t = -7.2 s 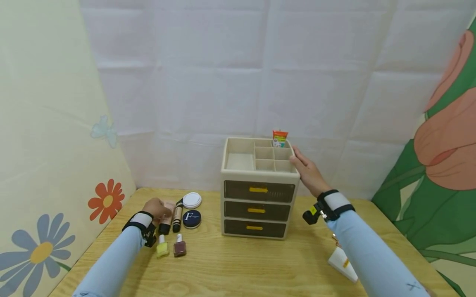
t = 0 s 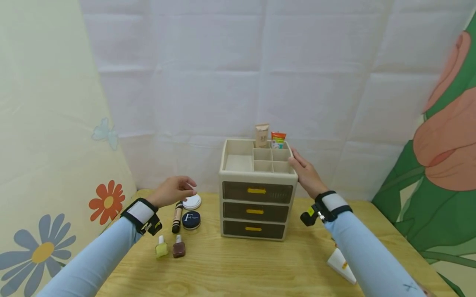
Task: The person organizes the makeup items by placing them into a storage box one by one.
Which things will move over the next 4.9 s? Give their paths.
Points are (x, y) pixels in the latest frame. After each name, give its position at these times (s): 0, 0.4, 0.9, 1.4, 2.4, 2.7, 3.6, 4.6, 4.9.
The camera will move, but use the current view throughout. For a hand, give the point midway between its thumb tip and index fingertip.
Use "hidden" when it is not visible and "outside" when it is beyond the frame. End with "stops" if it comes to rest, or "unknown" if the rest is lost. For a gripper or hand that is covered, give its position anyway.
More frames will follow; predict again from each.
black and beige foundation tube: (178, 217) (178, 217) (178, 217) (177, 217) (178, 217) (178, 216) (173, 214) (169, 189) (177, 178)
left hand: (205, 191) (197, 204) (186, 208) (186, 210) (188, 212) (188, 212) (182, 209) (179, 181) (187, 169)

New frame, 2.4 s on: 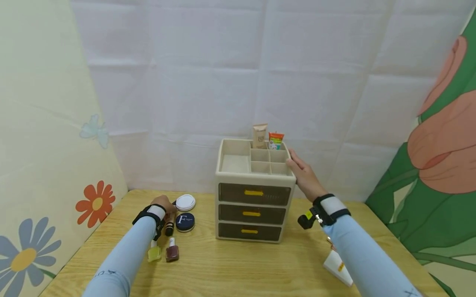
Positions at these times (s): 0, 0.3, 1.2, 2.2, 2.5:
black and beige foundation tube: (171, 219) (171, 219) (167, 216) (162, 190) (172, 179)
left hand: (182, 213) (181, 214) (176, 211) (173, 182) (182, 170)

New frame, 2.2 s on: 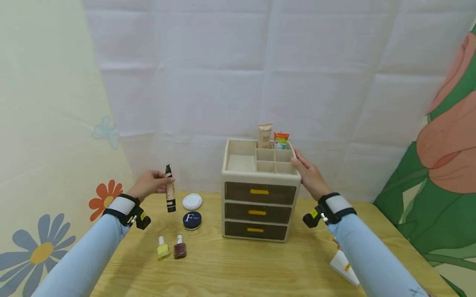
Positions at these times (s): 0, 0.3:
black and beige foundation tube: (170, 189) (180, 178)
left hand: (180, 181) (189, 169)

